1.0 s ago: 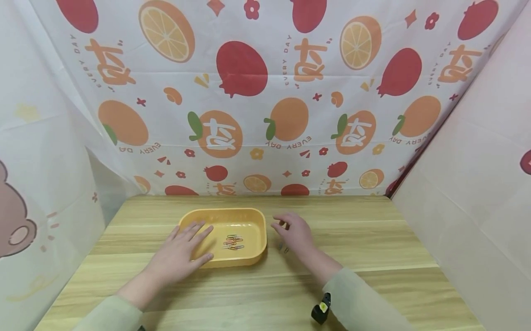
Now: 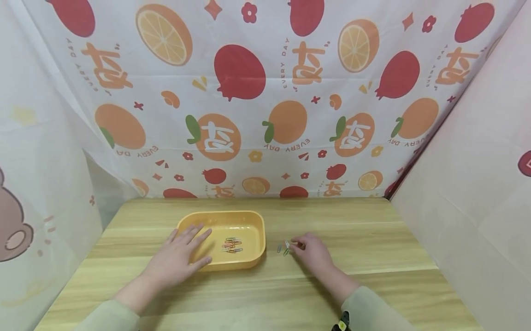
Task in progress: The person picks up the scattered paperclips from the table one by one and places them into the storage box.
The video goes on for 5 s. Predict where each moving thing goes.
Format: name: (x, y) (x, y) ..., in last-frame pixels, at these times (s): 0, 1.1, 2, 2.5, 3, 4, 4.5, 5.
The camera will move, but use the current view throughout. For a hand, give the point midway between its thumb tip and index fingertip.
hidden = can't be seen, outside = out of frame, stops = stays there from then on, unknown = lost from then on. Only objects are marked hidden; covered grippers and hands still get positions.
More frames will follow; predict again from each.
white paperclip: (288, 244) (286, 244) (290, 242) (292, 242) (292, 241) (288, 229) (268, 223) (240, 224)
right hand: (276, 245) (272, 250) (277, 247) (279, 247) (280, 245) (272, 231) (251, 225) (223, 227)

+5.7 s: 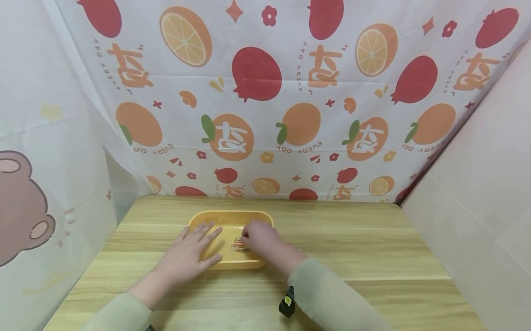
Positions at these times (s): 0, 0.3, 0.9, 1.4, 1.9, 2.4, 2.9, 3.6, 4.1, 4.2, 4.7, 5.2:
right hand: (228, 242) (233, 244) (236, 245) (229, 242) (233, 232) (257, 228) (286, 244) (284, 252) stops

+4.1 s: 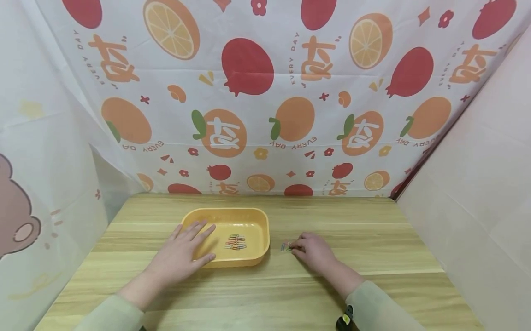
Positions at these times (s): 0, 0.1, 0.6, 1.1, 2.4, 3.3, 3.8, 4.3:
green paperclip: (291, 248) (291, 248) (291, 248) (291, 248) (273, 226) (233, 226) (224, 241) (219, 246)
right hand: (277, 252) (277, 252) (277, 252) (277, 248) (258, 229) (219, 230) (211, 245) (205, 250)

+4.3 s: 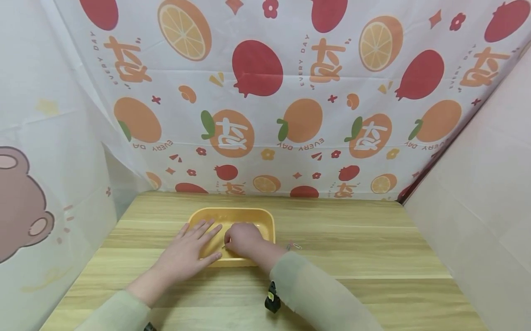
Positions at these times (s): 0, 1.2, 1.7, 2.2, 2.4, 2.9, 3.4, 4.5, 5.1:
right hand: (211, 249) (218, 235) (240, 225) (270, 238) (280, 243) (287, 248) stops

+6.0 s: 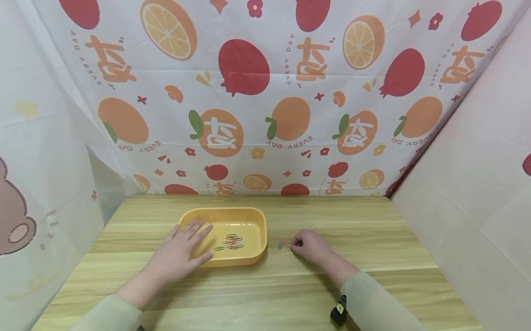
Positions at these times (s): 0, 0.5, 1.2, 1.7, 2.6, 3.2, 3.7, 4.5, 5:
pink paperclip: (288, 245) (288, 245) (292, 237) (285, 222) (234, 218) (223, 231) (219, 243) stops
right hand: (278, 250) (278, 249) (278, 240) (269, 225) (216, 223) (207, 236) (205, 246) (203, 243) (208, 232)

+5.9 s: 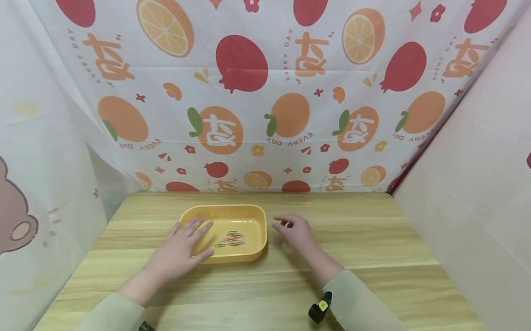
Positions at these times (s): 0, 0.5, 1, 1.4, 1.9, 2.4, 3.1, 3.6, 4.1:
right hand: (259, 222) (272, 229) (270, 237) (270, 238) (270, 240) (272, 240) stops

